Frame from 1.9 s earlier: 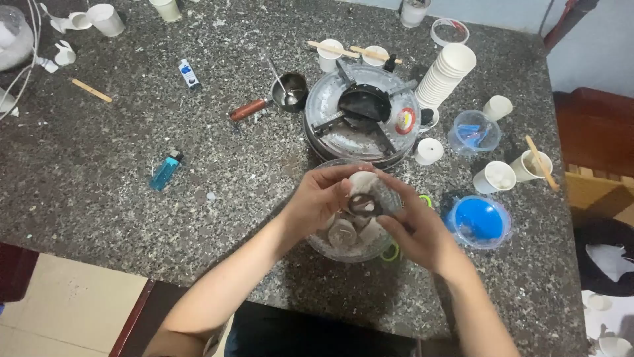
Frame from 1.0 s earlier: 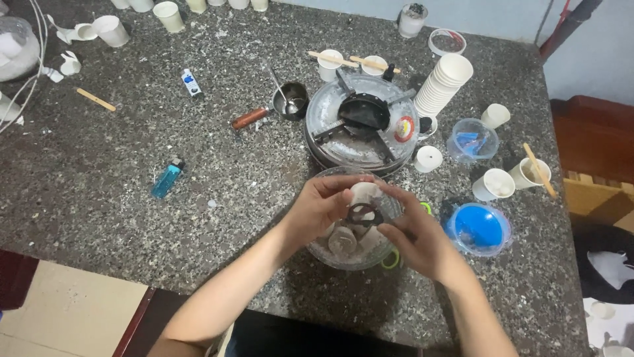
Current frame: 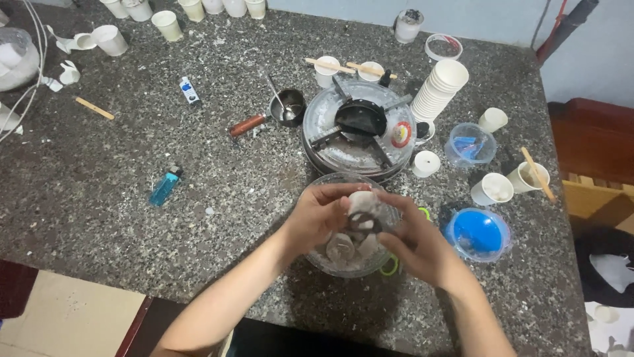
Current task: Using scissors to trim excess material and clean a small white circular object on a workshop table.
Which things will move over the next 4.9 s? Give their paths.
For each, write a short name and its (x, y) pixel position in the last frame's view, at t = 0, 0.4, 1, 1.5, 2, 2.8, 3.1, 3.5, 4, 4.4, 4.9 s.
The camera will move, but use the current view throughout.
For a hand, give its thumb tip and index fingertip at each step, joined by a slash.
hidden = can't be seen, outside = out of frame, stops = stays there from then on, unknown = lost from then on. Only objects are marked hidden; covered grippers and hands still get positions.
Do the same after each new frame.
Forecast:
small white wax disc: (363, 202) (361, 203) (360, 194) (361, 197) (359, 197) (361, 197) (356, 191) (355, 187) (361, 194) stops
left hand: (355, 200)/(368, 186) (352, 201)/(363, 187) (356, 194)/(367, 175) (352, 199)/(363, 182) (350, 198)/(360, 180) (349, 194)/(363, 179) (344, 184)/(363, 170) (359, 202)/(359, 167) (366, 210)/(367, 173) (363, 208)/(366, 175) (361, 207)/(366, 176)
right hand: (382, 240)/(378, 199) (382, 241)/(379, 195) (380, 227)/(377, 190) (379, 232)/(377, 192) (377, 239)/(377, 194) (374, 238)/(380, 193) (378, 233)/(376, 189) (374, 243)/(367, 201) (372, 244)/(375, 192) (375, 239)/(373, 200) (378, 243)/(375, 207)

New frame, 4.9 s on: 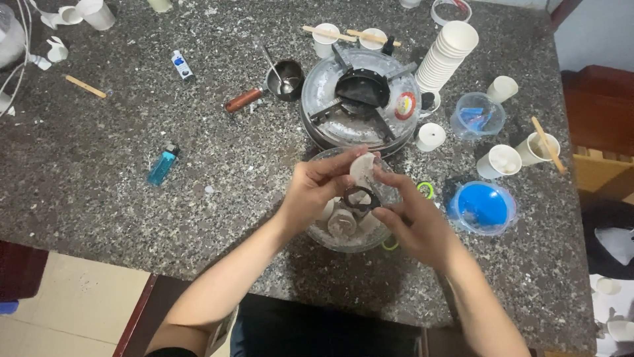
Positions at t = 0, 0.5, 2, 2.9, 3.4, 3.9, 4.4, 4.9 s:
left hand: (359, 178)/(364, 146) (357, 175)/(361, 143) (361, 182)/(366, 149) (360, 183)/(365, 150) (362, 184)/(367, 151) (369, 191)/(370, 155) (361, 185)/(365, 155) (362, 177)/(366, 146)

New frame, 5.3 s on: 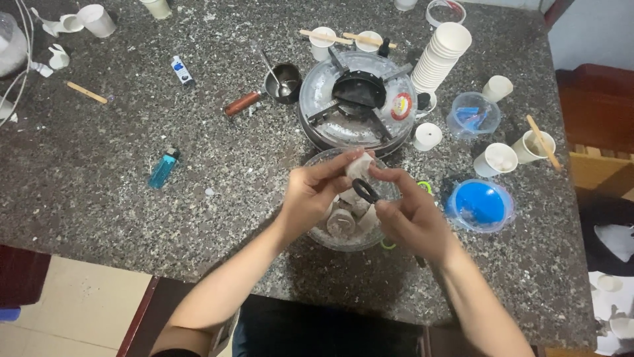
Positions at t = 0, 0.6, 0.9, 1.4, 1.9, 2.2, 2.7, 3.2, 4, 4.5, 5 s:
black-handled scissors: (376, 200) (385, 195) (383, 191) (378, 191) (382, 189) (373, 193) (390, 188) (382, 191) (392, 190) stops
right hand: (382, 207)/(369, 178) (393, 199)/(367, 169) (391, 196)/(369, 170) (385, 195)/(367, 171) (389, 190)/(370, 175) (380, 197)/(371, 177) (397, 192)/(374, 176) (391, 193)/(369, 177) (397, 192)/(371, 177) (393, 194)/(370, 180) (398, 193)/(374, 175)

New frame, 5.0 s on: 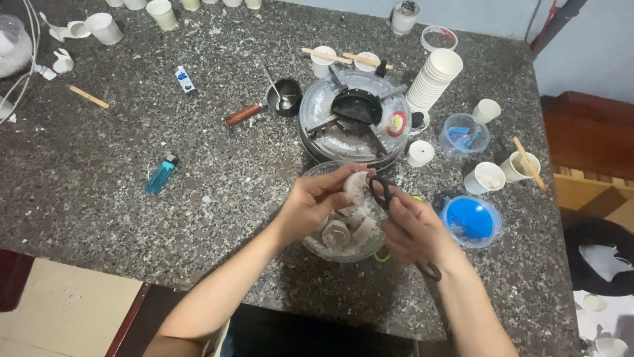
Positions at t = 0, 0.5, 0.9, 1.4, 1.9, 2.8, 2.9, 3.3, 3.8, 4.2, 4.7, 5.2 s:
small white wax disc: (357, 185) (356, 184) (359, 184) (355, 182) (348, 173) (353, 176) (354, 176) stops
black-handled scissors: (388, 204) (376, 201) (386, 200) (372, 199) (371, 202) (379, 201) stops
right hand: (394, 205)/(371, 187) (381, 204)/(364, 191) (390, 199)/(367, 191) (376, 199)/(364, 189) (372, 206)/(368, 179) (385, 203)/(371, 169) (386, 203)/(369, 171) (383, 205)/(363, 183) (378, 202)/(363, 188) (386, 200)/(361, 187) (386, 202)/(366, 191) (383, 202)/(359, 195)

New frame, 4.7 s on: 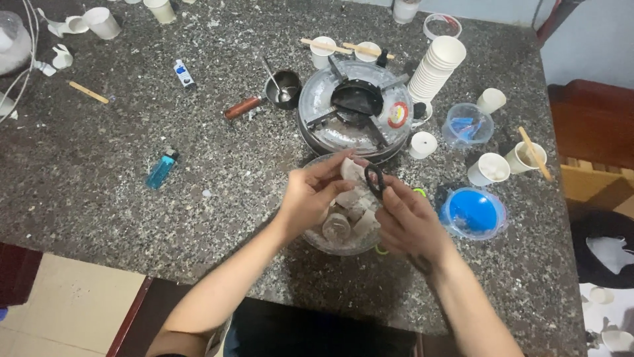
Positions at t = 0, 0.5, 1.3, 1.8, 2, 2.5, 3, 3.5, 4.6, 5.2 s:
small white wax disc: (351, 171) (351, 175) (353, 174) (352, 170) (352, 173) (353, 175) (352, 178) (354, 184) (352, 176) (349, 181)
black-handled scissors: (382, 194) (379, 196) (384, 197) (383, 197) (383, 197) (384, 197) (383, 201) (385, 204) (386, 199) (354, 212)
left hand: (359, 185)/(353, 146) (358, 195)/(353, 156) (359, 191)/(356, 154) (359, 184)/(358, 145) (357, 189)/(356, 149) (360, 191)/(359, 152) (359, 192)/(359, 155) (356, 198)/(362, 163) (353, 187)/(357, 151) (343, 174)/(351, 154)
right hand: (386, 195)/(365, 184) (383, 196)/(359, 189) (388, 197)/(364, 187) (389, 200)/(365, 191) (390, 197)/(364, 192) (390, 199)/(366, 193) (389, 201)/(370, 197) (384, 201)/(372, 206) (388, 196)/(374, 203) (353, 220)/(370, 164)

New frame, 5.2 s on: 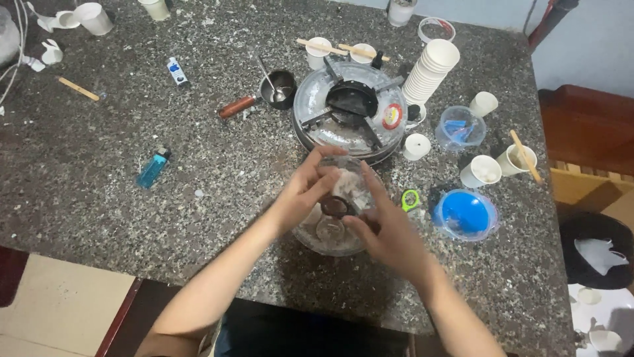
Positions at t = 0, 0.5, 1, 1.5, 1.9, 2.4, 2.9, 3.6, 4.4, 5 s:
left hand: (338, 174)/(346, 155) (335, 171)/(365, 176) (336, 167)/(363, 166) (340, 171)/(364, 169) (336, 167)/(365, 169) (332, 172)/(361, 166) (329, 172)/(354, 159) (324, 159)/(353, 159) (330, 164)/(363, 163) (336, 173)/(369, 167)
right hand: (347, 221)/(365, 165) (340, 223)/(347, 179) (338, 223)/(347, 176) (346, 212)/(356, 189) (342, 218)/(354, 192) (345, 222)/(354, 190) (340, 223)/(350, 189) (343, 217)/(348, 175) (348, 219)/(353, 187) (346, 221)/(352, 189)

